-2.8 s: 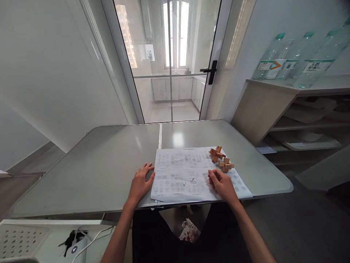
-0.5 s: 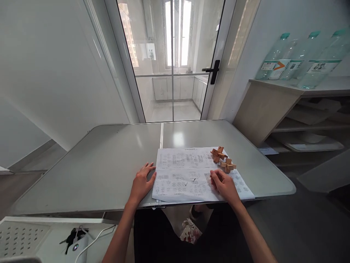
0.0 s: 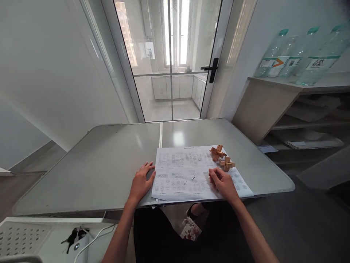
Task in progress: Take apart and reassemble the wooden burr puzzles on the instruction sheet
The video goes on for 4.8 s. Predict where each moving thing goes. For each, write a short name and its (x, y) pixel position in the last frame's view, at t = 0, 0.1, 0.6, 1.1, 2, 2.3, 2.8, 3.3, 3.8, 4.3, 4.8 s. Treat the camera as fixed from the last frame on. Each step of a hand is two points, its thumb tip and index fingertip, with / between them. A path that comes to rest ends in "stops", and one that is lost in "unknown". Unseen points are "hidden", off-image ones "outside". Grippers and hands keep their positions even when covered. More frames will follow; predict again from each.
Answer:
dark wooden burr puzzle: (218, 153) (218, 153) (218, 153) (216, 151) (178, 176) (176, 179) (177, 180) (178, 181) (177, 180) (176, 178) (180, 178)
left hand: (155, 172)/(156, 167) (155, 172)/(156, 167) (154, 172)/(156, 168) (154, 172)/(156, 168) (175, 190)/(171, 163) (180, 195)/(179, 170) (183, 195)/(180, 170) (183, 194)/(180, 170) (183, 195)/(179, 170) (184, 193)/(177, 165) (188, 194)/(184, 161)
right hand: (209, 170)/(211, 179) (209, 170)/(211, 179) (210, 148)/(205, 151) (211, 144)/(207, 150) (184, 177)/(187, 188) (182, 180)/(184, 189) (184, 181)/(181, 184) (184, 180)/(183, 184) (184, 181)/(182, 184) (183, 182)/(180, 181) (187, 173)/(191, 183)

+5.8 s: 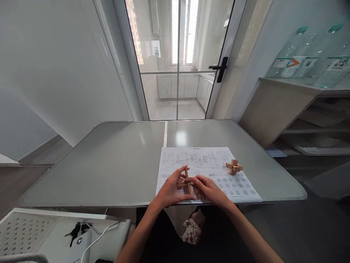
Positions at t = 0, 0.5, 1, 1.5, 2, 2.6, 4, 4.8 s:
dark slotted wooden piece: hidden hidden hidden (193, 179) (193, 178) (196, 176) (163, 165) (161, 162)
dark notched wooden piece: hidden hidden hidden (187, 179) (188, 178) (193, 176) (177, 157) (171, 155)
left hand: (195, 202)/(189, 166) (193, 193)/(187, 166) (192, 182)/(185, 165) (174, 164)/(162, 152) (171, 164)/(160, 153) (200, 191)/(201, 162) (171, 168)/(160, 156) (169, 165)/(159, 155)
right hand: (193, 178)/(195, 189) (195, 179)/(197, 189) (196, 179)/(196, 189) (198, 177)/(198, 187) (200, 175)/(199, 185) (202, 174)/(201, 183) (182, 156)/(182, 161) (176, 163)/(179, 170)

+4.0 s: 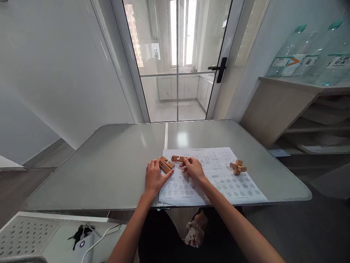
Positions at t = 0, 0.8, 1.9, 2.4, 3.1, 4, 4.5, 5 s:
light wooden burr puzzle: (238, 167) (238, 167) (238, 166) (202, 179) (189, 187) (190, 186) (196, 191) hidden
left hand: (172, 170)/(162, 157) (170, 167)/(160, 156) (159, 171)/(159, 169) (197, 196)/(194, 169) (199, 201)/(194, 186) (191, 184)/(194, 189) (193, 186)/(197, 192) (191, 192)/(182, 178)
right hand: (183, 157)/(183, 163) (178, 165)/(181, 171) (237, 167)/(240, 168) (210, 180)/(216, 195) (197, 189)/(198, 204) (195, 185)/(199, 195) (194, 203)/(192, 181) (199, 182)/(203, 171)

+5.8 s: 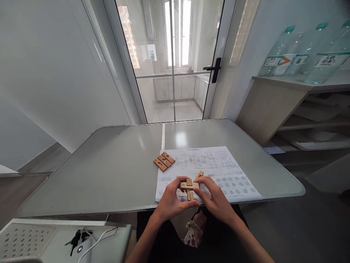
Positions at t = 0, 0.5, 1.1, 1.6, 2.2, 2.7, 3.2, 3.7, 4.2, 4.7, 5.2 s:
light notched wooden piece: (199, 176) (199, 176) (199, 176) (199, 176) (195, 176) (194, 178) (157, 176) (155, 171) stops
light notched wooden piece: (189, 186) (193, 185) (202, 182) (203, 181) (199, 177) (198, 178) (161, 174) (158, 169) stops
light notched wooden piece: (190, 192) (193, 192) (185, 173) (190, 176) (189, 177) (188, 179) (153, 179) (151, 174) stops
left hand: (202, 204)/(192, 184) (202, 204)/(195, 181) (192, 183)/(187, 167) (198, 190)/(194, 173) (200, 188)/(196, 168) (199, 187)/(195, 173) (164, 178)/(155, 170) (163, 171)/(151, 167) (155, 172)/(149, 166) (153, 173)/(152, 171) (152, 173)/(151, 171)
right hand: (197, 188)/(194, 185) (202, 183)/(199, 192) (210, 181)/(207, 186) (207, 174)/(210, 182) (199, 171)/(197, 173) (201, 172)/(198, 173) (201, 173)/(199, 174) stops

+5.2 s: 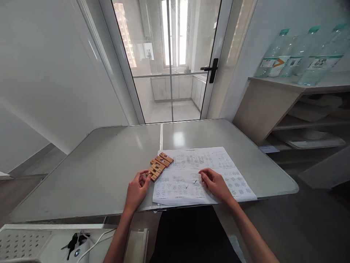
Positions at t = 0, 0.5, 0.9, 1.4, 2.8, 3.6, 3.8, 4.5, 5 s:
dark notched wooden piece: (162, 161) (162, 161) (162, 161) (162, 161) (162, 161) (162, 161) (162, 161) (162, 162) (171, 160)
left hand: (151, 175)/(149, 173) (151, 175)/(150, 173) (151, 176)/(150, 173) (150, 176)/(149, 174) (150, 176)/(149, 175) (149, 176)/(149, 175) (149, 176)/(149, 175) (166, 168)/(155, 157) (177, 166)/(169, 152)

